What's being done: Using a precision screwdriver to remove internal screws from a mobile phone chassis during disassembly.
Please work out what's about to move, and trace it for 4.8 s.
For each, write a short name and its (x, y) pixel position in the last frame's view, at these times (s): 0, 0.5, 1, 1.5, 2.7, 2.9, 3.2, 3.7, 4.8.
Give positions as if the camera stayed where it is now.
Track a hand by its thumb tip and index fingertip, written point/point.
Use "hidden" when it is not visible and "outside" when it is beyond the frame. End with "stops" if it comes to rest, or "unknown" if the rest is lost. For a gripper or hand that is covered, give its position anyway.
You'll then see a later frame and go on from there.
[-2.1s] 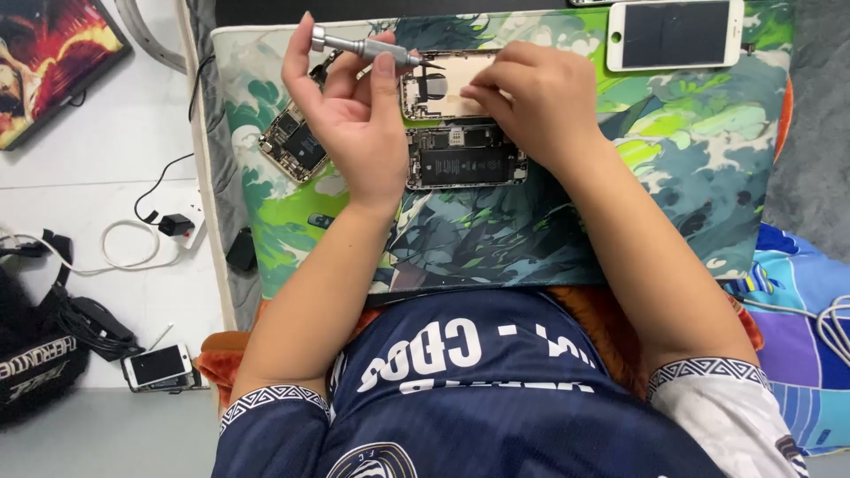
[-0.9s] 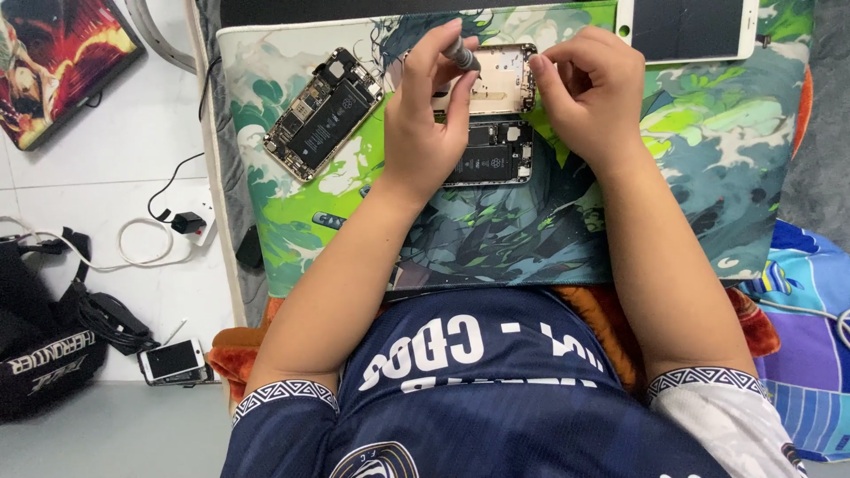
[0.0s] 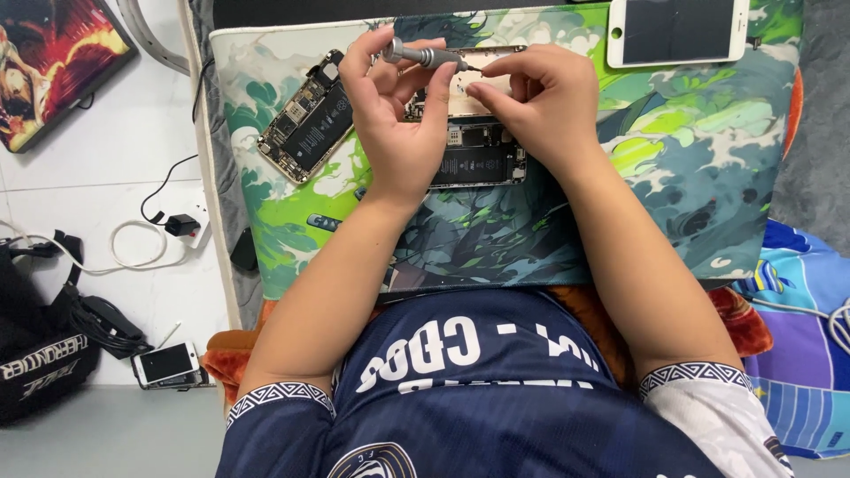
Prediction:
grey precision screwdriver: (432, 57) (431, 59) (428, 60) (441, 66) (461, 88) (510, 130) (519, 128) (537, 135) hidden
left hand: (449, 71)/(395, 38) (449, 74)/(395, 40) (447, 74)/(396, 39) (457, 82)/(421, 42) (474, 105)/(441, 63) (516, 146)/(511, 115) (524, 144)/(524, 112) (539, 151)/(552, 116) (537, 141)/(572, 152)
right hand: (469, 83)/(487, 81) (478, 78)/(486, 87) (477, 86)/(482, 80) (476, 86)/(482, 88) (535, 107)/(553, 113) (525, 127)/(547, 122) (526, 126)/(545, 121) (545, 116)/(553, 119) (552, 123)/(544, 122)

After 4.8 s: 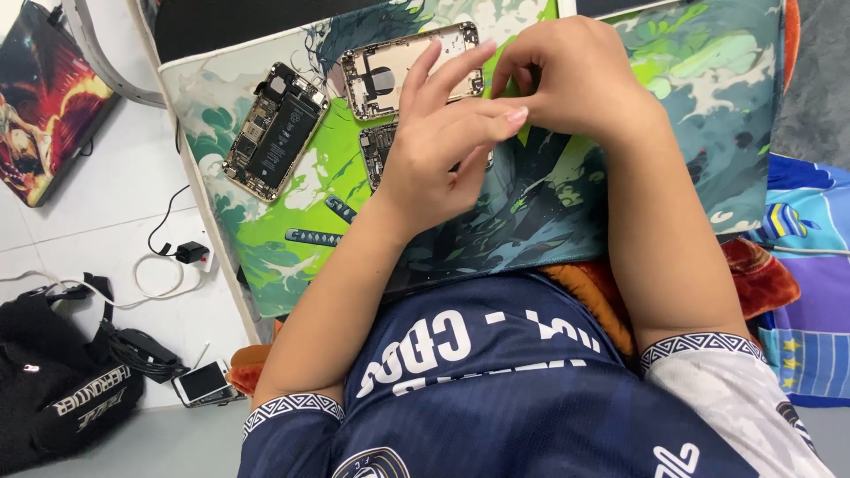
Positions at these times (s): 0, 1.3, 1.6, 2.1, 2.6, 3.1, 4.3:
grey precision screwdriver: hidden (362, 42) (386, 47) (374, 44) (384, 51) (372, 51) (354, 52)
left hand: (480, 125)/(515, 132) (382, 58)/(325, 8) (400, 67)/(364, 18) (393, 61)/(345, 15) (401, 70)/(354, 23) (394, 70)/(337, 26) (374, 64)/(294, 24)
right hand: (512, 98)/(503, 99) (480, 103)/(499, 97) (484, 100)/(501, 98) (448, 88)/(461, 74) (426, 80)/(430, 79) (424, 85)/(427, 72) (492, 54)/(498, 61)

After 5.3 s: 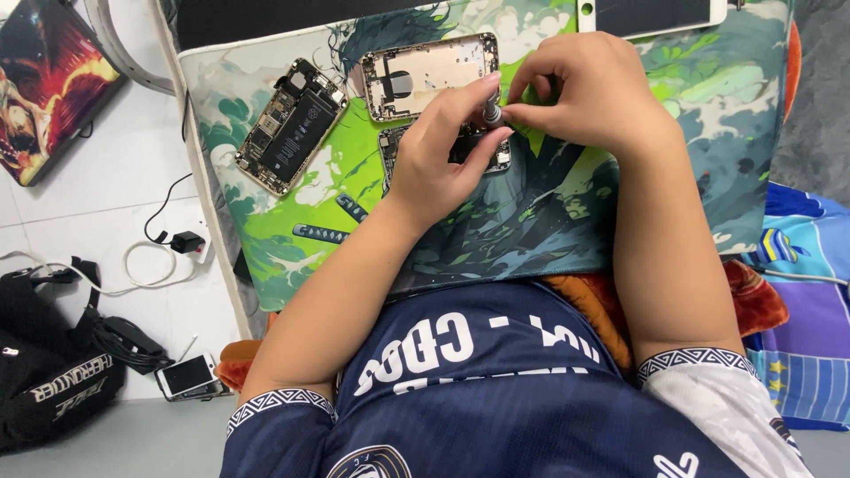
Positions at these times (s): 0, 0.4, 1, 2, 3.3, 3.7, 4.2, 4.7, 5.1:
grey precision screwdriver: (491, 113) (496, 117) (510, 146) (507, 136) (407, 58) (421, 68) (430, 74) (422, 73) (434, 74)
left hand: (508, 132)/(493, 85) (509, 135)/(500, 90) (539, 156)/(531, 139) (540, 148)/(525, 138) (433, 76)/(365, 22) (447, 90)/(385, 32) (451, 95)/(402, 44) (449, 93)/(391, 43) (454, 95)/(411, 43)
right hand: (510, 107)/(516, 106) (517, 106)/(517, 104) (532, 105)/(521, 104) (515, 109)/(531, 105) (471, 98)/(487, 86) (463, 102)/(469, 98) (464, 106)/(470, 101) stops

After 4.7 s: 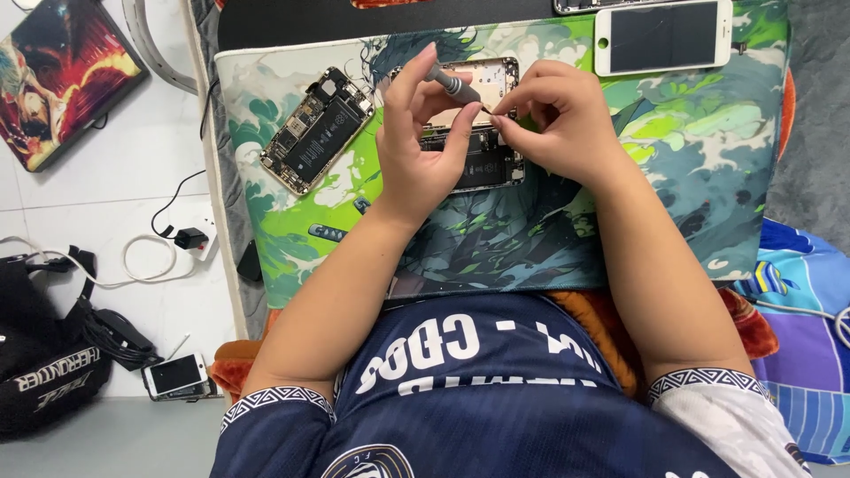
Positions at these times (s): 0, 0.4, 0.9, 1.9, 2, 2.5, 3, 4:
grey precision screwdriver: (456, 88) (466, 90) (475, 96) (519, 136) (517, 137) (520, 141) (531, 162) hidden
left hand: (477, 108)/(432, 58) (480, 111)/(449, 60) (485, 116)/(466, 69) (527, 157)/(530, 114) (526, 156)/(527, 114) (527, 158)/(534, 116) (542, 166)/(542, 178) (548, 178)/(553, 166)
right hand: (492, 118)/(494, 115) (487, 123)/(495, 121) (489, 130)/(495, 116) (533, 130)/(540, 124) (532, 130)/(538, 127) (538, 127)/(543, 126) (536, 131)/(534, 129) (533, 129)/(534, 125)

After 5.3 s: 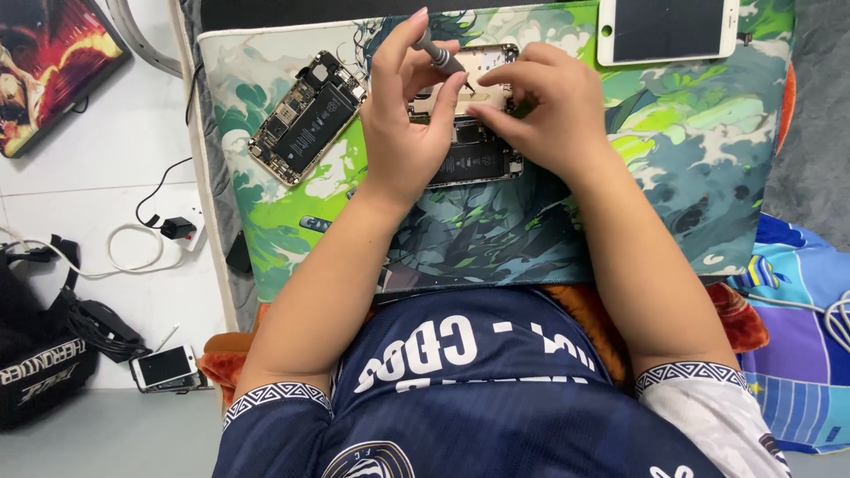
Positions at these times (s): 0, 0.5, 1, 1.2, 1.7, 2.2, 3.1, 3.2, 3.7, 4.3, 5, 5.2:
grey precision screwdriver: (442, 58) (422, 49) (441, 61) (446, 63) (448, 68) (448, 69) (490, 105) (504, 121) (518, 141) (501, 122) (478, 97) (471, 89)
left hand: (461, 78)/(421, 25) (440, 70)/(398, 17) (460, 82)/(419, 29) (466, 85)/(427, 34) (467, 89)/(429, 39) (467, 89)/(429, 39) (501, 128)/(487, 76) (514, 146)/(506, 96) (520, 158)/(532, 117) (556, 185)/(551, 184) (526, 160)/(568, 148) (481, 106)/(458, 56)
right hand: (471, 104)/(484, 86) (513, 63)/(513, 61) (471, 101)/(479, 93) (479, 98)/(480, 98) (473, 99)/(480, 94) (472, 102)/(481, 99) (515, 116)/(540, 114) (512, 113)/(538, 114) (538, 112)/(538, 116) (528, 116)/(536, 117) (518, 115)/(534, 115) (514, 119)/(533, 115)

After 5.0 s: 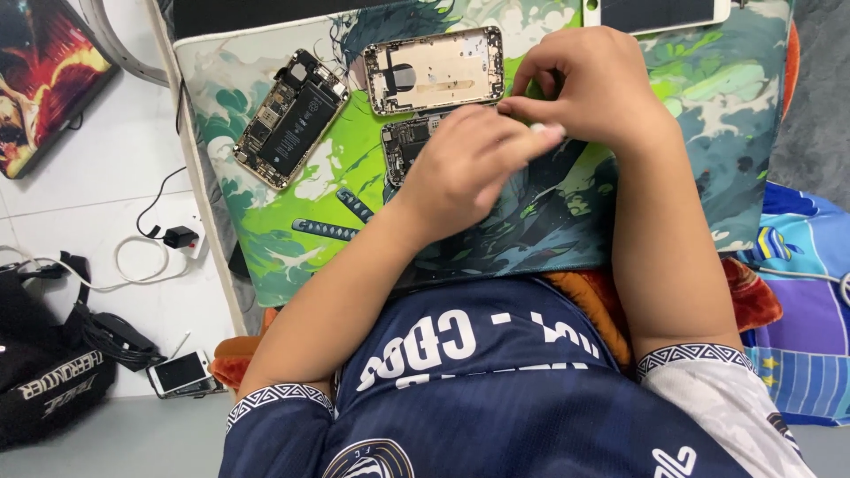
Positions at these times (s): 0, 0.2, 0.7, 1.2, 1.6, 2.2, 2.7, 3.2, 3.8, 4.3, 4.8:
grey precision screwdriver: (457, 86) (449, 79) (429, 58) (420, 55) (425, 62) stops
left hand: (513, 149)/(553, 133) (462, 96)/(431, 46) (438, 73)/(410, 31) (431, 72)/(400, 28) (433, 74)/(409, 36) stops
right hand: (505, 100)/(521, 99) (501, 105)/(521, 100) (500, 100)/(523, 99) (484, 83)/(497, 74) (456, 80)/(462, 87) stops

